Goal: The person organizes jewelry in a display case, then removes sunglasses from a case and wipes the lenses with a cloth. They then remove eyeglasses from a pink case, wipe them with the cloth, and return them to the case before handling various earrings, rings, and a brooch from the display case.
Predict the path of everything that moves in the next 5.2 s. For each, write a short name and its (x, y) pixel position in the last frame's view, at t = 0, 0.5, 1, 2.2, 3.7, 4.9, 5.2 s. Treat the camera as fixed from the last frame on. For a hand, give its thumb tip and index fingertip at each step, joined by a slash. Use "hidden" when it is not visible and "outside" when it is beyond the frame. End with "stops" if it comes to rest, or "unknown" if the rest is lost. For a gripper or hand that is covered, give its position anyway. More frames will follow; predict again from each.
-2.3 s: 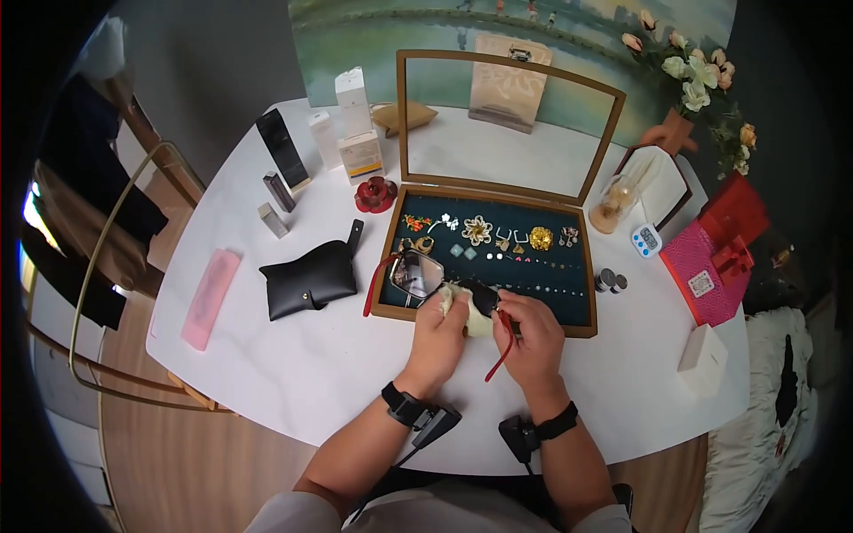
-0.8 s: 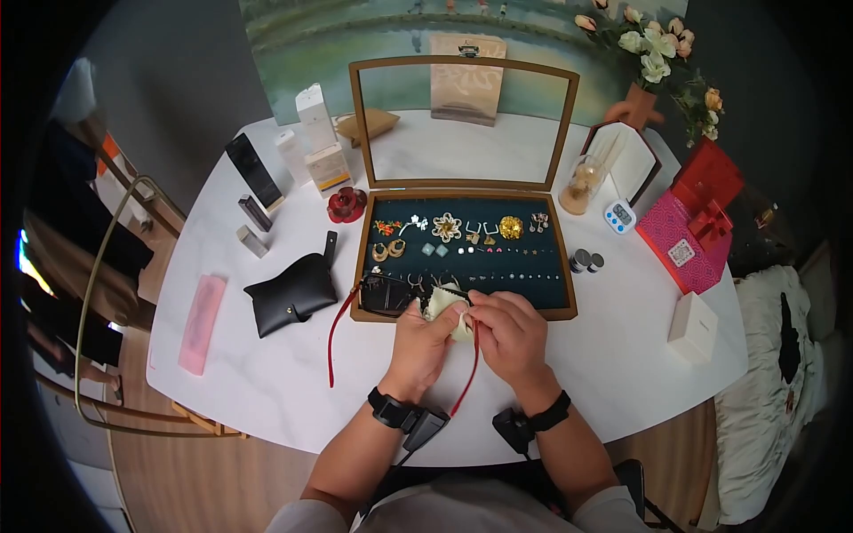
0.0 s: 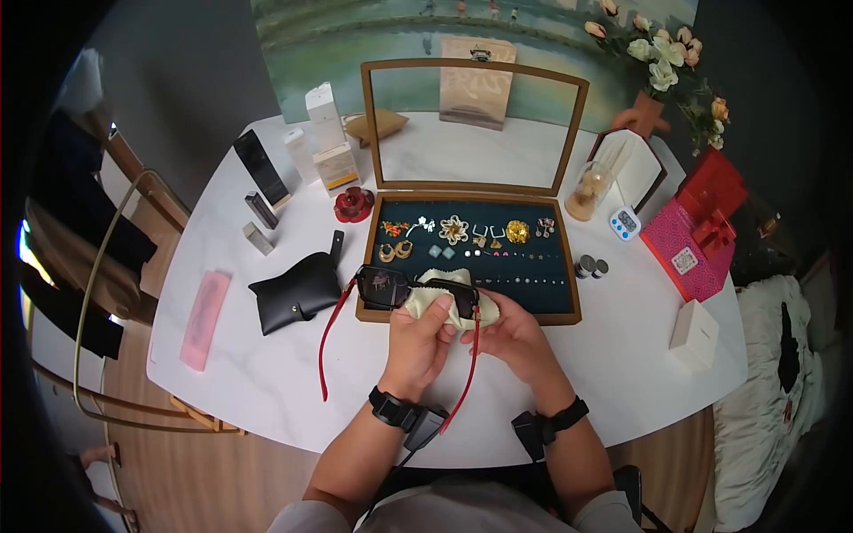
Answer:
black sunglasses with red arms: (416, 290) (421, 297) (472, 305) (517, 309) (513, 303) (519, 308) (510, 296)
pale yellow cleaning cloth: (448, 298) (458, 304) (491, 307) (537, 310) (553, 305) (558, 296) (534, 300)
left hand: (445, 297)/(446, 283) (454, 302)/(458, 293) (490, 325)/(479, 290) (490, 347)/(482, 302) (482, 345)/(473, 300) (488, 351)/(478, 303) (484, 341)/(470, 295)
right hand: (478, 333)/(475, 291) (478, 322)/(473, 306) (516, 295)/(507, 283) (541, 295)/(542, 272) (550, 306)/(548, 278) (556, 297)/(559, 264) (534, 298)/(530, 276)

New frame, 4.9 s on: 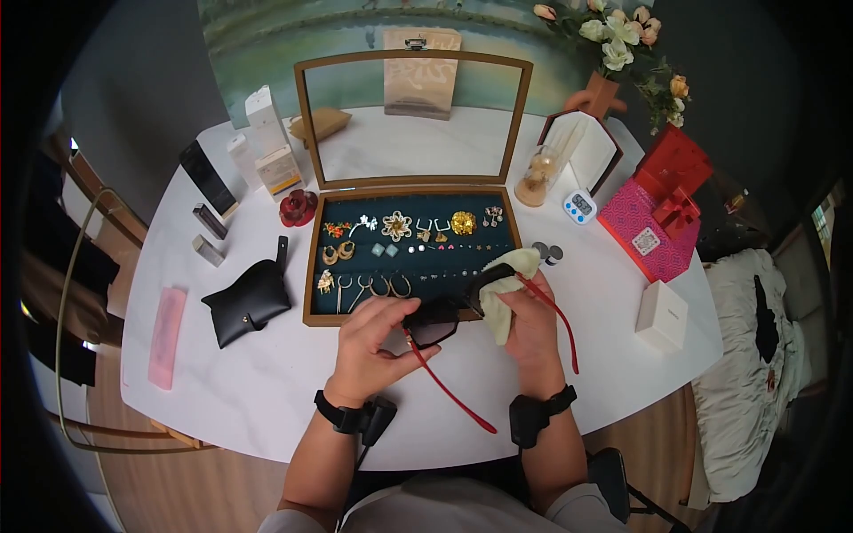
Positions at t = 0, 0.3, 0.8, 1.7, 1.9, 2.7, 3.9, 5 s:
black sunglasses with red arms: (462, 304) (452, 292) (438, 273) (469, 295) (469, 290) (380, 280) (375, 356) (415, 396)
pale yellow cleaning cloth: (504, 289) (478, 295) (447, 319) (447, 313) (441, 320) (451, 345) (415, 409) (415, 409)
left hand: (433, 350)/(417, 303) (428, 341)/(408, 295) (424, 334)/(385, 287) (446, 348)/(427, 303) (446, 348)/(425, 305) (367, 340)/(338, 284) (356, 411)/(328, 350) (395, 425)/(377, 368)
right hand: (502, 289)/(504, 255) (480, 292)/(474, 269) (452, 316)/(438, 306) (446, 303)/(434, 299) (439, 317)/(431, 302) (456, 341)/(439, 336) (466, 352)/(459, 340) (451, 420)/(446, 395)

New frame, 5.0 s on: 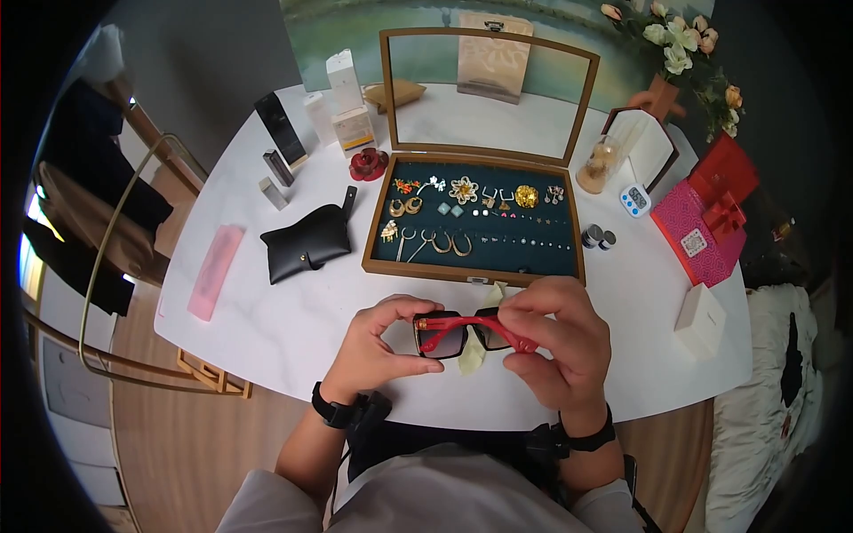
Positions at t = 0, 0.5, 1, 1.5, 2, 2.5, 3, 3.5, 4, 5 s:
black sunglasses with red arms: (469, 332) (451, 325) (447, 337) (472, 307) (475, 300) (482, 297) (489, 356) (493, 339) (494, 365) (496, 371)
black leather sunglasses case: (307, 243) (307, 243) (307, 243) (307, 243) (309, 240) (291, 250) (409, 331) (483, 357) (491, 364) (489, 364)
left hand: (439, 369)/(433, 308) (418, 367)/(409, 298) (415, 381)/(412, 307) (334, 299)/(323, 269) (296, 267)/(278, 242) (283, 282)/(264, 254) (381, 375)/(367, 320) (449, 405)/(447, 322) (455, 419)/(452, 324) (455, 413)/(464, 332)
right hand: (505, 351)/(507, 318) (506, 319)/(502, 304) (483, 335)/(475, 324) (498, 324)/(498, 312) (499, 318)/(500, 306) (507, 317)/(507, 305) (535, 362)/(538, 346) (530, 353)/(529, 344) (531, 371)/(527, 361) (528, 379)/(522, 371)

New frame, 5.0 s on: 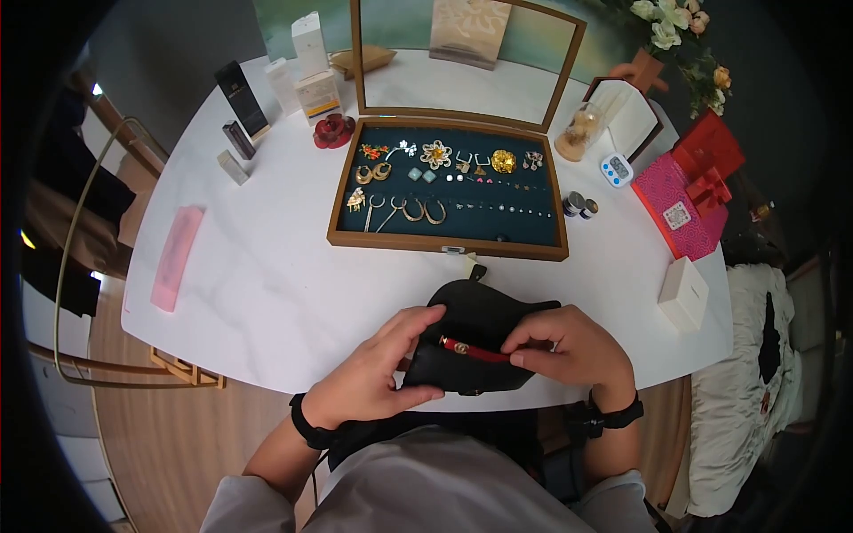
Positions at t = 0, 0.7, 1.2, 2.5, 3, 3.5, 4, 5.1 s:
black leather sunglasses case: (473, 342) (479, 349) (473, 350) (459, 334) (458, 356) (439, 322) (445, 323) (467, 308)
left hand: (438, 398)/(444, 308) (438, 377)/(439, 333) (437, 370)/(428, 332) (428, 334)/(423, 301) (434, 355)/(431, 333) (414, 313)/(422, 306) (418, 312)/(429, 305) (424, 320)/(432, 297)
right hand: (516, 357)/(508, 349) (510, 356)/(499, 351) (513, 369)/(508, 354) (508, 333)/(517, 315) (490, 278)/(493, 266) (458, 362)/(458, 351) (463, 363)/(466, 359) (503, 320)/(529, 270)

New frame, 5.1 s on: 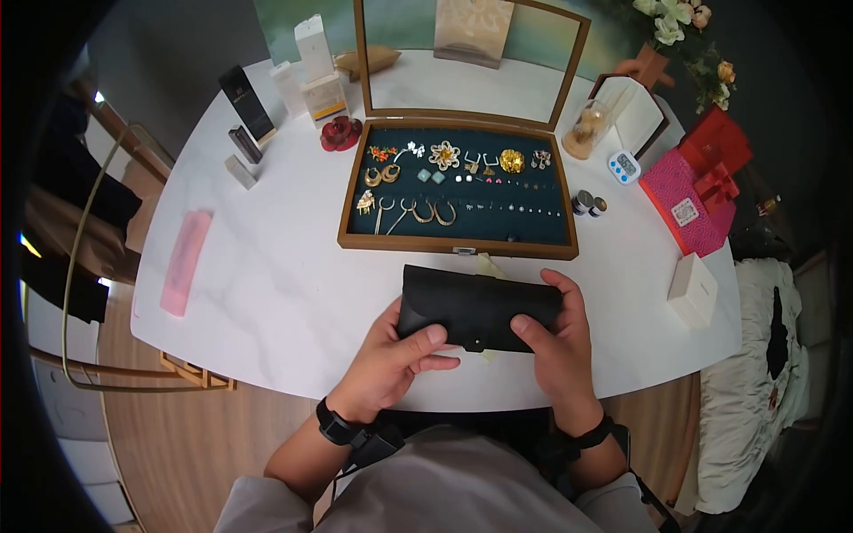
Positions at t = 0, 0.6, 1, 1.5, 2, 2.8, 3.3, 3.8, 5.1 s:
pale yellow cleaning cloth: (489, 266) (489, 266) (489, 266) (489, 266) (489, 266) (489, 266) (570, 297) stops
black leather sunglasses case: (480, 309) (460, 284) (335, 248) (258, 224) (264, 226) (264, 226) (264, 226) (264, 226) (307, 174)
translucent pink eyeglasses case: (187, 263) (187, 263) (187, 263) (187, 263) (187, 263) (282, 272) (389, 310) (373, 311) (318, 300)
thin metal-framed eyeglasses: hidden hidden hidden hidden (175, 262) (284, 274) (393, 308) (386, 307) (333, 299)
left hand: (437, 322)/(444, 299) (430, 311)/(442, 289) (322, 261)/(335, 246) (250, 225)/(258, 227) (208, 256)/(208, 262) (262, 325)/(234, 262) (365, 344)/(358, 283) (280, 275)/(260, 224) (291, 219)/(286, 162)
right hand: (515, 321)/(540, 270) (507, 306)/(526, 254) (525, 294)/(524, 260) (582, 271)/(574, 269) (577, 275)/(569, 275) (532, 300)/(531, 288) (558, 335)/(561, 320) (466, 354)/(454, 310) (387, 331)/(364, 301)

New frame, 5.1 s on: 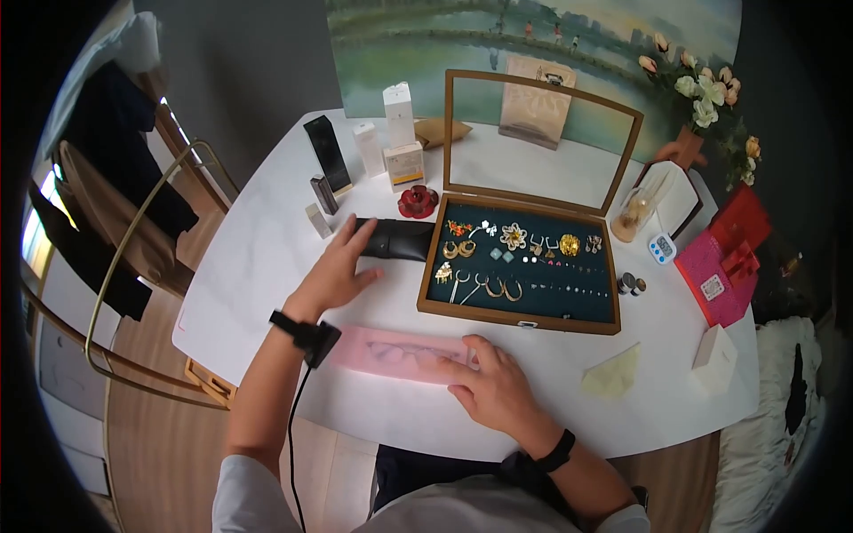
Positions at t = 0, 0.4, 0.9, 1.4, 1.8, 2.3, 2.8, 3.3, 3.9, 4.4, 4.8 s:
translucent pink eyeglasses case: (400, 356) (466, 367) (504, 376) (506, 371) (508, 371) (517, 373) (504, 371) (520, 368) (516, 385) stops
thin metal-framed eyeglasses: (413, 356) (469, 364) (508, 374) (508, 369) (510, 369) (519, 372) (507, 375) (525, 376) (521, 397) (521, 397) (523, 390)
left hand: (377, 279)/(377, 226) (420, 391)/(434, 345) (481, 400)/(489, 346) (487, 395)/(492, 351) (486, 395)/(491, 354) (488, 395)/(496, 351) (487, 397)/(495, 341) (486, 397)/(479, 331) (478, 415)/(484, 352) stops
right hand: (457, 388)/(442, 361) (511, 398)/(505, 369) (520, 403)/(521, 369) (521, 397)/(524, 364) (522, 396)/(525, 363) (516, 387)/(511, 357) (530, 371)/(524, 350) (556, 346)/(552, 338) (549, 343)/(546, 335) (551, 360)/(549, 353) (543, 392)/(544, 392)

